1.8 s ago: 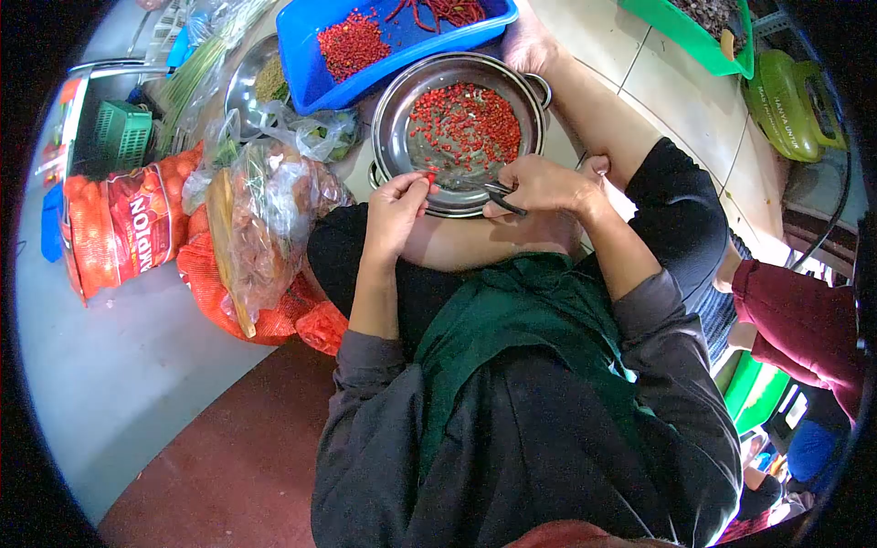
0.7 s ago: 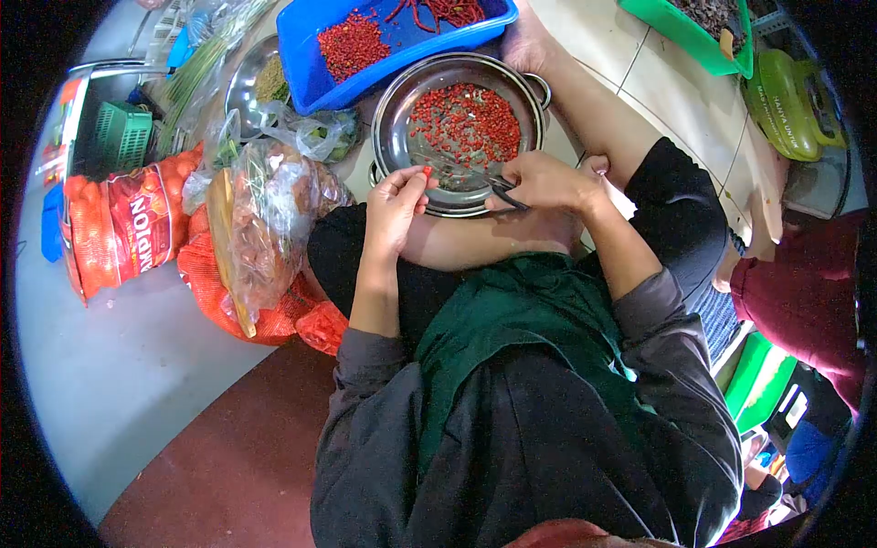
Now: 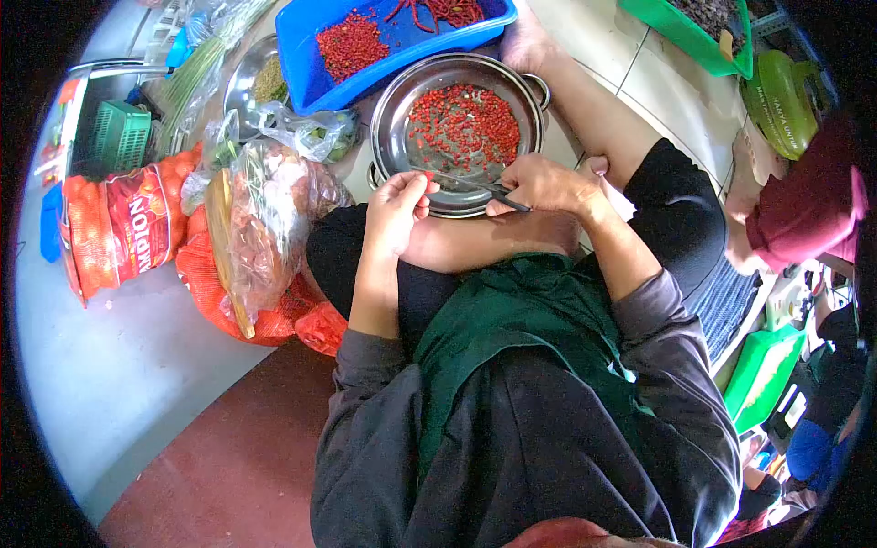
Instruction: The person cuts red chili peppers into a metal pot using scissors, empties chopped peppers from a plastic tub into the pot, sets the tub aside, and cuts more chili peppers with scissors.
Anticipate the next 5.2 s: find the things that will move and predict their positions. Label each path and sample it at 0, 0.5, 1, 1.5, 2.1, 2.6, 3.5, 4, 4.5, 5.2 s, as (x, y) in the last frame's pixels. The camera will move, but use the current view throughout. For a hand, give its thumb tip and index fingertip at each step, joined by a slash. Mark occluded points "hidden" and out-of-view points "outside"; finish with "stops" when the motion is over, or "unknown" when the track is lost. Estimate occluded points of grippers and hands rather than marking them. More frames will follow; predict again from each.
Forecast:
red chili pepper: (428, 177) (430, 170) (429, 169) (427, 167) (428, 164) (438, 167) (445, 158) (415, 147) (413, 161) (430, 156)
black-handled scissors: (492, 189) (486, 189) (489, 184) (493, 176) (486, 183) (495, 182) (508, 182) (505, 176) (489, 180) (484, 182)
left hand: (420, 177)/(427, 177) (420, 173)/(425, 172) (423, 175)/(425, 172) (422, 170)/(424, 168) (422, 167)/(424, 167) (429, 167)/(433, 164) (435, 146)/(435, 146) (407, 151)/(408, 143) (407, 170)/(397, 162) (422, 164)/(413, 158)
right hand: (491, 211)/(522, 195) (489, 215)/(517, 200) (492, 211)/(519, 193) (494, 205)/(517, 189) (489, 213)/(515, 197) (491, 215)/(504, 191) (508, 209)/(540, 197) (497, 207)/(517, 178) (484, 212)/(507, 192) (483, 209)/(510, 189)

